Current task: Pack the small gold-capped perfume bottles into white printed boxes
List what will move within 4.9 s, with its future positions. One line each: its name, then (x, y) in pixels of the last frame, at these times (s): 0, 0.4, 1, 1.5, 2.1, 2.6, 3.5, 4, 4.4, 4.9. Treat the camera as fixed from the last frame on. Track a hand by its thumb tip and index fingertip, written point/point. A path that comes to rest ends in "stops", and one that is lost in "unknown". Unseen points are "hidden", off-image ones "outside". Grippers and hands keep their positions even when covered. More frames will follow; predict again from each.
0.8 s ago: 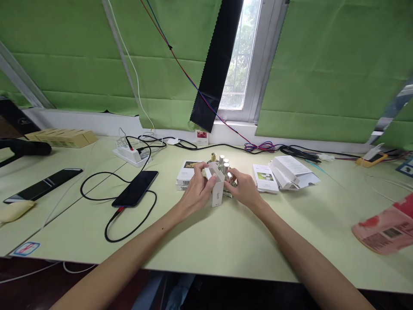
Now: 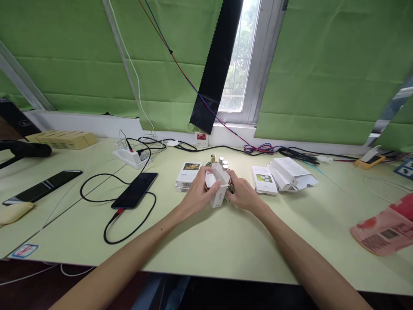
white perfume box with green print: (219, 185) (220, 185) (222, 185) (221, 191) (222, 193) stops
small gold-capped glass perfume bottle: (230, 185) (232, 185) (236, 180) (239, 174) (246, 171) (237, 178) stops
left hand: (220, 181)/(214, 175) (222, 181)/(219, 175) (229, 199)/(221, 176) (226, 201)/(220, 179) (228, 205)/(226, 179) (229, 201)/(226, 177) (229, 202)/(224, 179) (231, 202)/(226, 180) stops
right hand: (225, 189)/(221, 176) (227, 189)/(224, 176) (232, 184)/(231, 171) (237, 173)/(244, 165) (250, 166)/(260, 164) (240, 169)/(245, 168) (232, 173)/(237, 172) (229, 175)/(235, 174) (227, 178)/(232, 178) (228, 176)/(231, 181)

